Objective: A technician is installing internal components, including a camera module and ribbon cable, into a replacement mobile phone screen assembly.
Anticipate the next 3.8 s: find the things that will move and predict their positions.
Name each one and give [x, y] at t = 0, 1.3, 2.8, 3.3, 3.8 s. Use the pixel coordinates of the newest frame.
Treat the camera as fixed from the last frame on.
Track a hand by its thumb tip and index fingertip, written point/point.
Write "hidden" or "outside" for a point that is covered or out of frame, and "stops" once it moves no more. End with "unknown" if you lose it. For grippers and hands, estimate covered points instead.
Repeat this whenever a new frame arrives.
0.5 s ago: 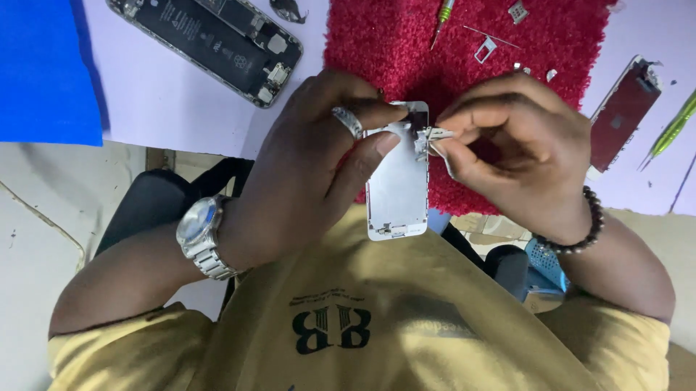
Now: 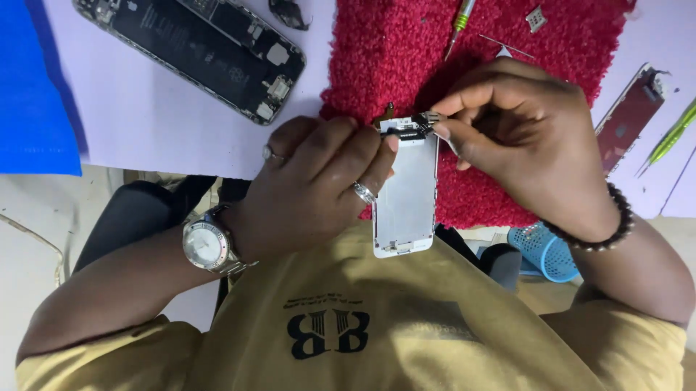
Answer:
camera module with ribbon cable: [415, 124] [397, 126] [398, 127] [399, 125] [394, 131]
left hand: [387, 154]/[388, 147] [388, 152]/[377, 147] [389, 150]/[375, 151] [373, 174]/[383, 150] [373, 183]/[383, 151]
right hand: [431, 123]/[432, 111] [415, 131]/[422, 120] [416, 131]/[415, 122] [417, 133]/[421, 127] [415, 150]/[415, 132]

